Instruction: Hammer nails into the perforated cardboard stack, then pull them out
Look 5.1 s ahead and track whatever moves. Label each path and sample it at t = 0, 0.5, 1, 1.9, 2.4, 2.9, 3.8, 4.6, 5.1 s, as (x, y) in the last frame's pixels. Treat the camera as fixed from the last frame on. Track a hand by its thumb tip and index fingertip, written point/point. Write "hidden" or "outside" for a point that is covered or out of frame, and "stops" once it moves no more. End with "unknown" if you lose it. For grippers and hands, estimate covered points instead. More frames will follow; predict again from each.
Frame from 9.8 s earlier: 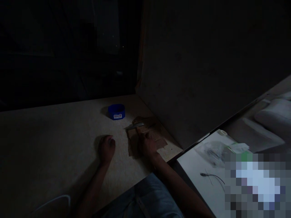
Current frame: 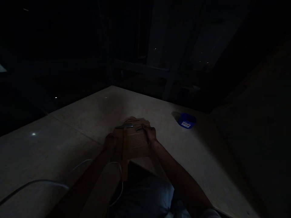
wooden-handled hammer: (125, 151) (112, 152) stops
perforated cardboard stack: (135, 139) (116, 140) (118, 139) stops
left hand: (118, 138)/(118, 137) (101, 140)/(102, 141) (104, 138)/(95, 137) (128, 140)/(131, 136) stops
right hand: (144, 125)/(145, 128) (124, 125)/(126, 124) (127, 123)/(129, 127) (123, 130)/(121, 128) (125, 128)/(120, 128) (126, 128)/(121, 128) (125, 125)/(121, 126) (132, 117)/(132, 117) (124, 124)/(123, 123)

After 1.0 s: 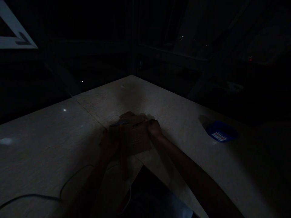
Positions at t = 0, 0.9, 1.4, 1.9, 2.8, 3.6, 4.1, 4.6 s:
left hand: (119, 132)/(111, 129) (144, 139)/(147, 136) stops
right hand: (145, 120)/(146, 124) (140, 126)/(137, 124) (142, 125)/(137, 124) (143, 125)/(137, 123) (142, 122)/(138, 122) (151, 113)/(150, 113) (142, 120)/(140, 119) (133, 129)/(133, 129)

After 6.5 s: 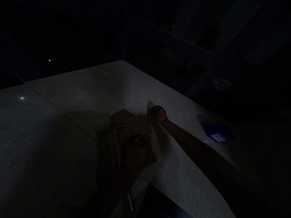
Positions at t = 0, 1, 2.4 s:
right hand: (149, 111)/(150, 111) (141, 127)/(136, 127) (133, 133)/(125, 135)

